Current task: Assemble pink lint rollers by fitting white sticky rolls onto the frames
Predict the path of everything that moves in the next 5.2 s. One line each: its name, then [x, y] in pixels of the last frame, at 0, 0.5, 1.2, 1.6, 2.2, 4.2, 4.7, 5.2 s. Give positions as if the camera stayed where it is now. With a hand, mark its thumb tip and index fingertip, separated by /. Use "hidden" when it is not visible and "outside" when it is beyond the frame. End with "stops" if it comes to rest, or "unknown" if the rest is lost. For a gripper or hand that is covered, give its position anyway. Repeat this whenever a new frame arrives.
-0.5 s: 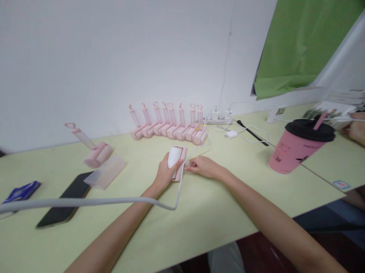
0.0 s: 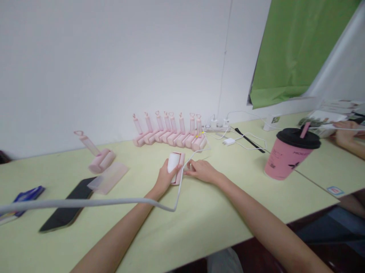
pink lint roller with white roll: [177, 168] [174, 169] [173, 171] [170, 173] [168, 172] [107, 156] stops
translucent pink roller cover: [109, 178] [109, 178] [139, 175] [158, 174] [161, 173] hidden hidden hidden
left hand: [180, 165]/[176, 161] [146, 163]/[143, 158] unknown
right hand: [184, 173]/[190, 168] [187, 170]/[188, 166] [187, 172]/[188, 170] [184, 174]/[184, 170] [182, 175]/[181, 170] [186, 170]/[183, 172] [189, 166]/[186, 167] [197, 160]/[193, 152]

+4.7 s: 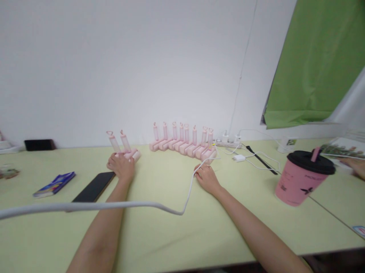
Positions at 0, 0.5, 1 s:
left hand: [132, 157]/[124, 154] [160, 170]/[159, 165] [165, 175]/[165, 172]
right hand: [197, 174]/[194, 175] [206, 170]/[203, 161] [204, 169]/[204, 162]

